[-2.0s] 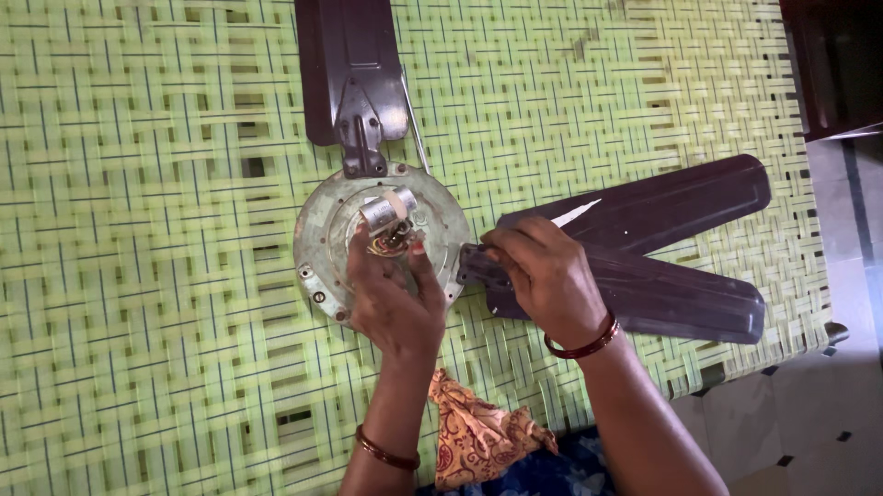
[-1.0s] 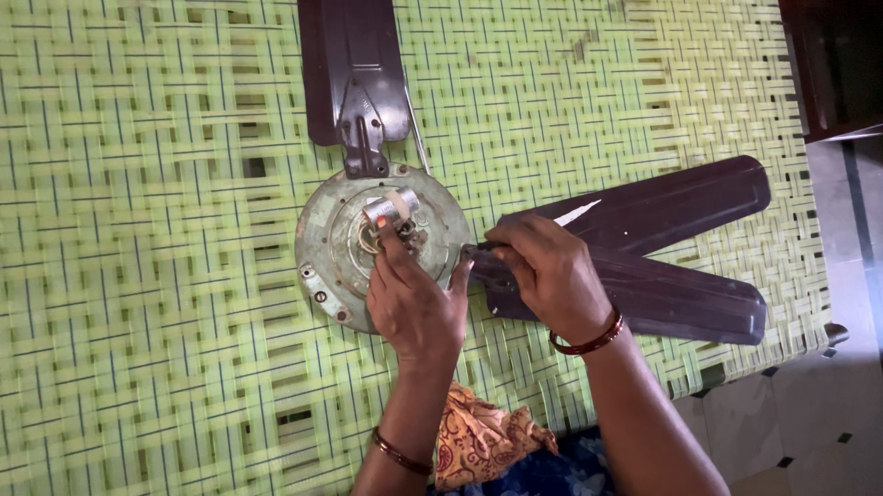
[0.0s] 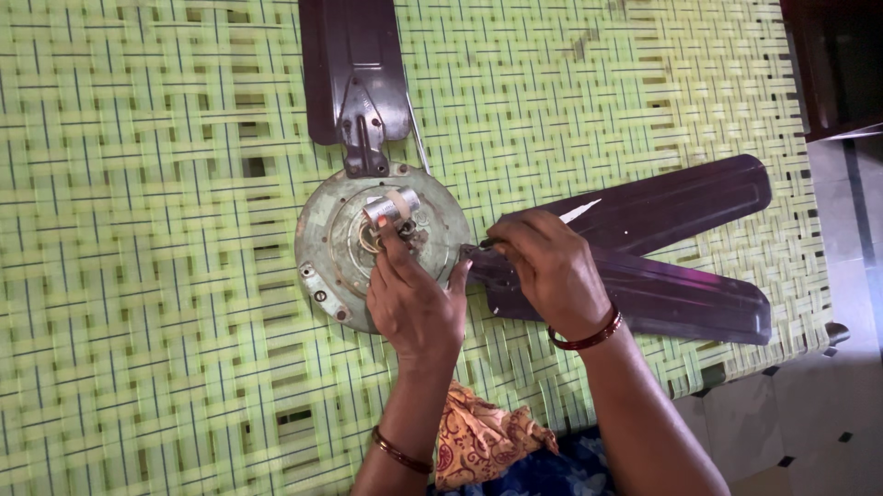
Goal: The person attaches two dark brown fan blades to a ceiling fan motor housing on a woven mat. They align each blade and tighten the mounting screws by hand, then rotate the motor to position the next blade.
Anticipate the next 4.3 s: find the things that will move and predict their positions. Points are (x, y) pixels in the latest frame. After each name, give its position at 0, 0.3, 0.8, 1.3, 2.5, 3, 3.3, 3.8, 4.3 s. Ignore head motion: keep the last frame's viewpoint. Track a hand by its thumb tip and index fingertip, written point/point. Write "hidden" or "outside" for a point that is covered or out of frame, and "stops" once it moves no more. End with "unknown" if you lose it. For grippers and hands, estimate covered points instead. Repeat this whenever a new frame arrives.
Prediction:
right hand: (500, 243)/(495, 231) (492, 247)/(500, 234) (479, 239)/(495, 234) (496, 242)/(486, 227) (485, 248)/(488, 236) (498, 244)/(480, 234) (495, 245)/(484, 231) (500, 238)/(482, 223) (484, 248)/(490, 237)

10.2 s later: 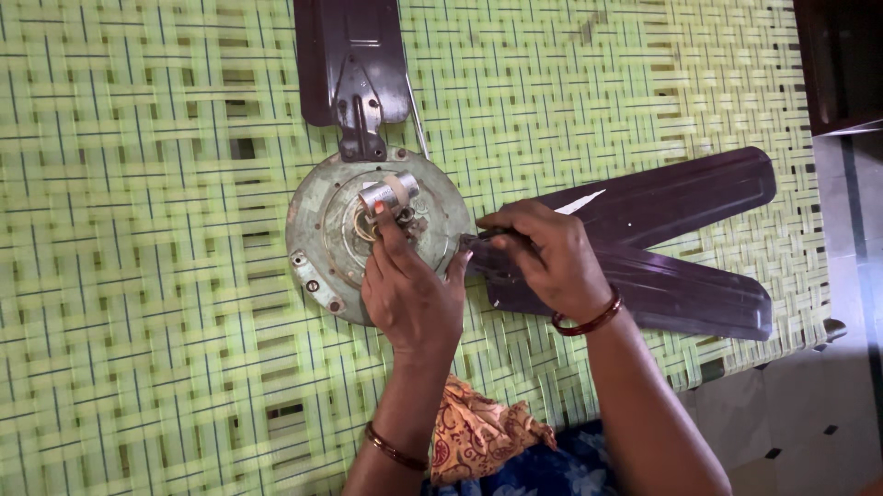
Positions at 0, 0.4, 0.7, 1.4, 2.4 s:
right hand: (494, 238)/(487, 221) (473, 240)/(490, 234) (488, 235)/(483, 225) (500, 229)/(496, 216) (500, 238)/(491, 225)

